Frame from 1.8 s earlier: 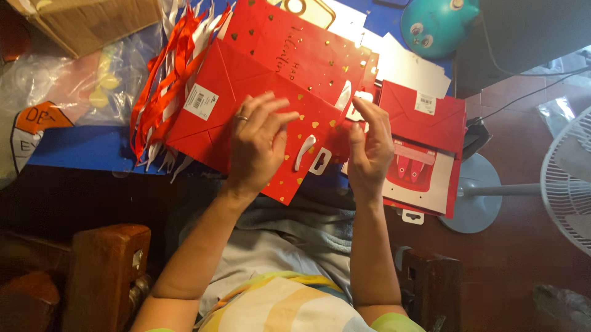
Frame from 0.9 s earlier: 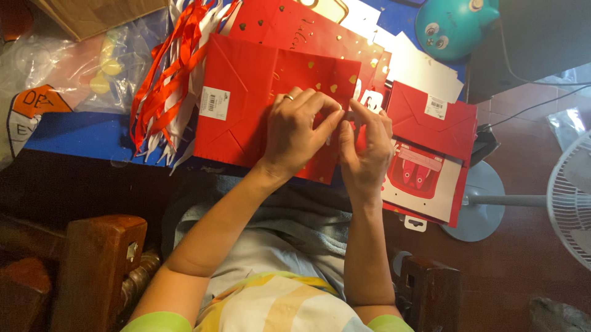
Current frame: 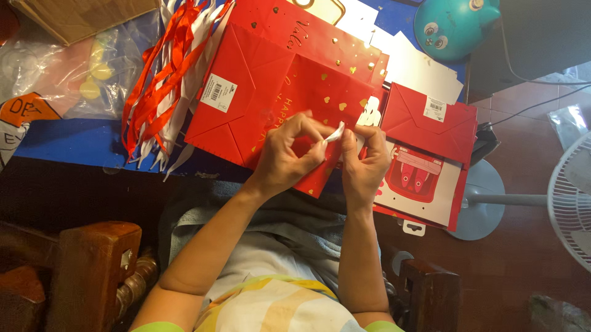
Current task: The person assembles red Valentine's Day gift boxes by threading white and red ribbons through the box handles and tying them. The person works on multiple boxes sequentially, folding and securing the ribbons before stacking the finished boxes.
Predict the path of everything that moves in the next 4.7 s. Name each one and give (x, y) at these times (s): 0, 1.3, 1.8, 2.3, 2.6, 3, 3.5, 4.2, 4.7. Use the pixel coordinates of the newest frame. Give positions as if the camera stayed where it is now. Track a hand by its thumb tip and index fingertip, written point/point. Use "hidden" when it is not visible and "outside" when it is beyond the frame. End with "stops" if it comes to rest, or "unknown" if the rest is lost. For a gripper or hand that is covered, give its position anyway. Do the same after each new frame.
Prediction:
red Valentine's gift bag with gold hearts: (280, 109) (273, 113) (275, 116) (277, 114) (277, 115) (283, 116) (283, 117) stops
white ribbon handle: (333, 135) (336, 139) (321, 144) (315, 146) (306, 144) (307, 148) (325, 164) (323, 165) (318, 167)
left hand: (324, 146)/(320, 142) (330, 152)/(331, 131) (325, 139)/(324, 129) (331, 134)/(327, 122) (318, 137)/(316, 129) (339, 164)/(321, 125) (336, 138)/(340, 127) (339, 137)/(340, 127) (335, 133)/(331, 128)
right hand: (347, 132)/(350, 131) (336, 140)/(341, 139) (336, 141)/(343, 139) (335, 142)/(342, 140) (337, 140)/(344, 140) (345, 140)/(351, 140) (344, 140)/(350, 140) (344, 141)/(349, 141) (362, 137)/(354, 127)

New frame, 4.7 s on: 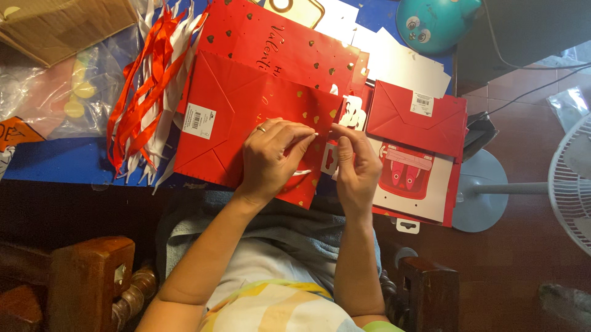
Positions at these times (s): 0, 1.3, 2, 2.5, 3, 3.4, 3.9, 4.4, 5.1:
red Valentine's gift bag with gold hearts: (259, 129) (252, 126) (257, 123) (256, 126) (254, 107) (252, 109) (257, 110) (251, 113) (248, 113)
white ribbon handle: (299, 172) (293, 171) (290, 170) (235, 155) (229, 134) (229, 134) (224, 126) (229, 124) (233, 127)
left hand: (312, 137)/(307, 133) (305, 133)/(299, 131) (296, 118)/(291, 118) (220, 143)/(211, 145) (311, 173)/(300, 161) (300, 164)/(295, 161) (301, 156)/(300, 143) (309, 165)/(300, 138) (301, 160)/(291, 136)
right hand: (341, 139)/(333, 130) (322, 137)/(322, 135) (341, 143)/(337, 128) (325, 146)/(339, 124) (342, 146)/(335, 133) (310, 162)/(313, 150) (322, 158)/(322, 149) (322, 157)/(322, 145) (317, 154)/(318, 146)

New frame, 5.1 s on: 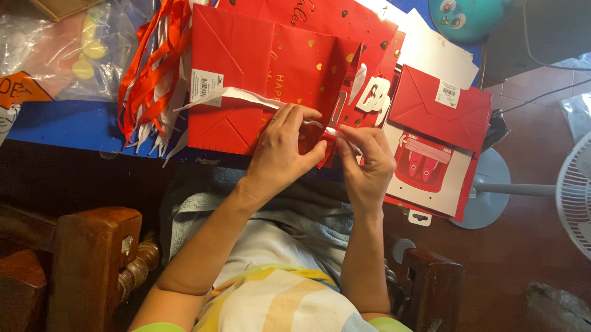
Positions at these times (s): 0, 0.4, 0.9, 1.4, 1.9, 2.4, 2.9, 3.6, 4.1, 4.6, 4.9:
white ribbon handle: (259, 101) (270, 107) (272, 105) (273, 111) (344, 131) (317, 129) (316, 125) (322, 128) (393, 161) stops
left hand: (324, 142)/(316, 116) (324, 140)/(316, 130) (324, 140)/(317, 130) (323, 141)/(316, 130) (321, 144)/(315, 132) (323, 147)/(319, 134) (318, 137)/(313, 111) (313, 129)/(317, 120) (314, 129)/(314, 121) (316, 132)/(315, 124) (316, 133)/(317, 125)
right hand: (340, 138)/(342, 129) (363, 134)/(364, 131) (328, 131)/(334, 127) (339, 133)/(346, 126) (350, 134)/(356, 129) (329, 133)/(335, 130) (333, 138)/(339, 125) (341, 131)/(343, 124) (340, 132)/(343, 126) (337, 137)/(340, 130) (331, 142)/(335, 130)

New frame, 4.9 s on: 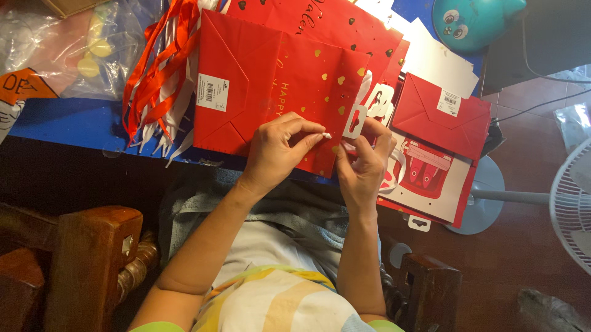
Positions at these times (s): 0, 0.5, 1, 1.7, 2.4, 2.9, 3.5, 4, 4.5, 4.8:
red Valentine's gift bag with gold hearts: (281, 93) (280, 94) (279, 94) (282, 95) (305, 92) (301, 90) (298, 86) (291, 85) (291, 85) (297, 87)
white ribbon handle: (399, 166) (397, 167) (396, 167) (394, 164) (367, 139) (372, 138) (330, 167) (166, 24) (174, 63) hidden
left hand: (321, 137)/(322, 129) (323, 139)/(324, 129) (327, 139)/(327, 134) (331, 134)/(325, 131) (337, 136)/(338, 121) (347, 148)/(337, 108) (314, 160)/(353, 154) (158, 78)/(147, 57) (256, 107)/(250, 82) (302, 129)/(275, 75)
right hand: (335, 146)/(340, 134) (336, 146)/(338, 134) (338, 146)/(339, 136) (341, 145)/(345, 141) (368, 140)/(368, 143) (376, 135)/(376, 135) (372, 135)/(367, 132) outside (333, 45)/(329, 28) (323, 91)/(321, 84)

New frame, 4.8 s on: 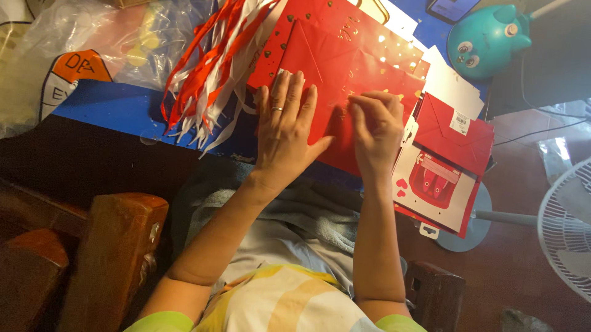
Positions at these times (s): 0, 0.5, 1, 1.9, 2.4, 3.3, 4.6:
red Valentine's gift bag with gold hearts: (342, 100) (337, 102) (339, 101) (341, 106) (341, 106) (341, 106) (320, 133)
small clear round sticker: hidden hidden hidden (294, 188) (244, 168) (242, 159) hidden
left hand: (328, 139)/(312, 86) (320, 134)/(312, 92) (320, 132)/(312, 92) (245, 132)/(244, 118) (213, 183)/(218, 175) (231, 175)/(243, 161) (329, 184)/(338, 186)
right hand: (354, 106)/(353, 99) (339, 112)/(339, 102) (334, 110)/(337, 107) (325, 197)/(300, 183) (265, 198)/(251, 168) (260, 206)/(238, 189) (383, 161)/(392, 146)

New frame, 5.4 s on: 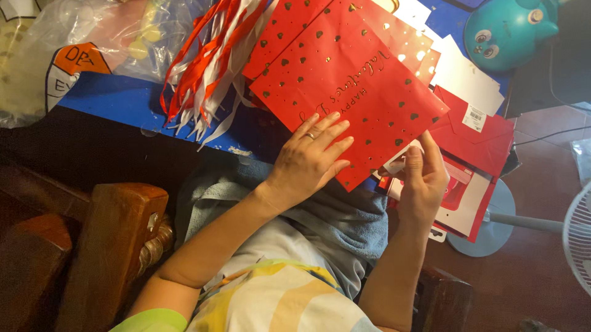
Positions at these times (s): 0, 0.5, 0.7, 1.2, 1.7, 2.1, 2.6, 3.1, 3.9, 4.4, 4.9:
red Valentine's gift bag with gold hearts: (349, 92) (345, 92) (343, 90) (334, 90) (391, 81) (421, 106) (440, 108) (426, 77) (416, 86) (406, 71) (411, 25)
left hand: (347, 166)/(350, 139) (370, 188)/(354, 128) (371, 179)/(361, 128) (355, 148)/(359, 137) (379, 148)/(368, 125) (425, 49)/(411, 50) (470, 50)/(466, 40) outside outside outside outside
right hand: (411, 148)/(414, 126) (397, 159)/(402, 137) (397, 158)/(403, 136) (394, 156)/(408, 136) (426, 137)/(474, 122) (490, 66)/(492, 51) (386, 129)/(387, 116) (351, 75)/(350, 63) (349, 56)/(345, 42) (359, 65)/(351, 49) outside

